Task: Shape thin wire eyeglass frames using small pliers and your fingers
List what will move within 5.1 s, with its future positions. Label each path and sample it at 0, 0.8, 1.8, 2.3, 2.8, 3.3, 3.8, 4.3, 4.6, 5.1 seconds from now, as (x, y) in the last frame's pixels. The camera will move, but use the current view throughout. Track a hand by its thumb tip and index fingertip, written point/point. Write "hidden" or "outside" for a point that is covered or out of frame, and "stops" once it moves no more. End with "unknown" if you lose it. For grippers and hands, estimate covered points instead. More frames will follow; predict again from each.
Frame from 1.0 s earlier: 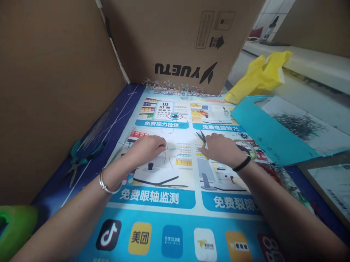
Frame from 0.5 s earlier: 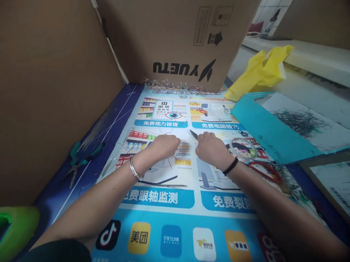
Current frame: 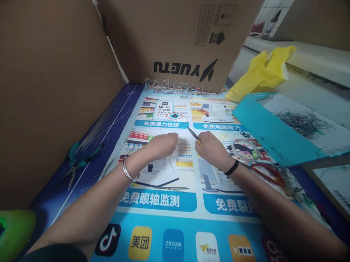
yellow-handled pliers: (197, 138) (192, 149) (189, 144) (189, 142) (188, 140) (187, 141) (186, 141) (187, 142) stops
thin wire eyeglass frame: (176, 151) (177, 150) (175, 145) (172, 142) stops
left hand: (174, 142)/(175, 144) (173, 147)/(171, 150) (179, 135)/(182, 137) (171, 126)/(173, 130) (173, 126)/(173, 130) (174, 129)/(173, 134) (174, 129)/(173, 134) (175, 127)/(175, 132) (176, 129)/(176, 133) (177, 130)/(178, 134)
right hand: (198, 142)/(200, 140) (191, 153)/(201, 157) (186, 148)/(188, 150) (188, 147)/(190, 142) (191, 144)/(192, 139) (192, 143)/(192, 139) (193, 142)/(191, 139) (190, 146)/(191, 143) (191, 149)/(192, 146) (192, 150)/(191, 147)

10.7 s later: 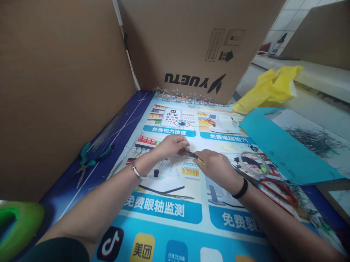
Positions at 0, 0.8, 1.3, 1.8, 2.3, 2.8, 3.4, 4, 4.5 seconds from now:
yellow-handled pliers: (195, 156) (196, 158) (200, 148) stops
thin wire eyeglass frame: (182, 154) (183, 155) (179, 151) (176, 154) (171, 153) (171, 153) (181, 151) (189, 155) (185, 154)
left hand: (188, 143)/(189, 148) (190, 146)/(190, 152) (182, 139)/(182, 143) (178, 142)/(178, 143) (166, 145)/(167, 147) (166, 144)/(166, 145) (179, 144)/(180, 146) (189, 149)/(190, 151) (190, 142)/(186, 145)
right hand: (196, 159)/(196, 159) (197, 161)/(197, 165) (197, 153)/(198, 149) (197, 152)/(198, 149) (197, 153)/(197, 149) (196, 154)/(197, 149) (196, 152)/(195, 150) (194, 153)/(196, 156) (195, 154)/(195, 154)

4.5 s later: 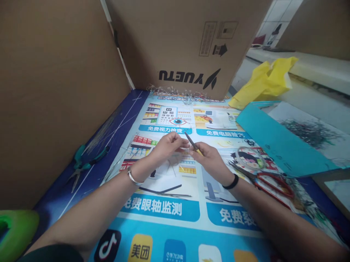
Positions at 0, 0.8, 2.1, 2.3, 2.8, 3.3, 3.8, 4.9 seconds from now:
yellow-handled pliers: (194, 146) (191, 147) (191, 150) (192, 151) (192, 151) (191, 150) (190, 150) (188, 152)
thin wire eyeglass frame: (181, 152) (175, 150) (175, 153) (176, 154) (176, 153) (176, 153) (176, 153) (174, 155)
left hand: (185, 140)/(181, 143) (176, 135)/(172, 137) (180, 136)/(174, 139) (181, 137)/(176, 140) (180, 137)/(176, 140) (180, 136)/(175, 140) (180, 136)/(175, 139) (181, 140)/(181, 144)
right hand: (191, 152)/(191, 152) (199, 148)/(196, 145) (200, 150)/(197, 150) (198, 152)/(197, 152) (195, 154)/(196, 153) (199, 150)/(197, 150) (200, 150)/(196, 150) (195, 151)/(192, 149)

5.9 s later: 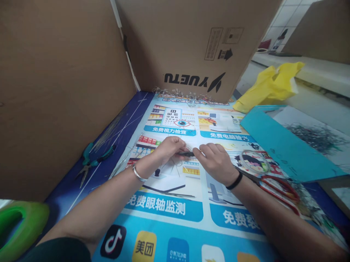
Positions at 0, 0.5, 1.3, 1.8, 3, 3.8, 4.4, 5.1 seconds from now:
right hand: (199, 154)/(195, 151) (199, 154)/(195, 152) (199, 155)/(195, 153) (195, 158)/(196, 160) (193, 157)/(195, 155) (194, 157)/(196, 157) (193, 158)/(195, 157) (195, 156)/(196, 154)

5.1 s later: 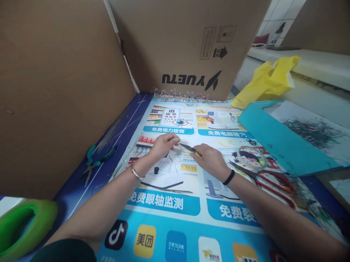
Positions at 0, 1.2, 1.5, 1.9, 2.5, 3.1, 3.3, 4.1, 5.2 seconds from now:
yellow-handled pliers: (192, 149) (199, 143) (197, 144) (196, 146) (194, 146) (191, 147) (193, 146) (190, 148) (189, 149)
thin wire eyeglass frame: (175, 151) (178, 157) (179, 158) (181, 156) (184, 154) (183, 155) (178, 152) (176, 155) (175, 155)
left hand: (179, 139)/(180, 142) (177, 154)/(180, 156) (177, 155)/(178, 157) (177, 155)/(179, 156) (181, 148)/(184, 149) (188, 148)/(188, 151) (180, 137)/(178, 141) (176, 137)/(175, 140) (177, 139)/(177, 142)
right hand: (193, 154)/(194, 152) (200, 147)/(201, 145) (197, 150)/(198, 146) (197, 151)/(196, 148) (191, 151)/(193, 152) (190, 153)/(191, 155) (193, 151)/(193, 147) (200, 148)/(193, 146) (199, 147)/(195, 145)

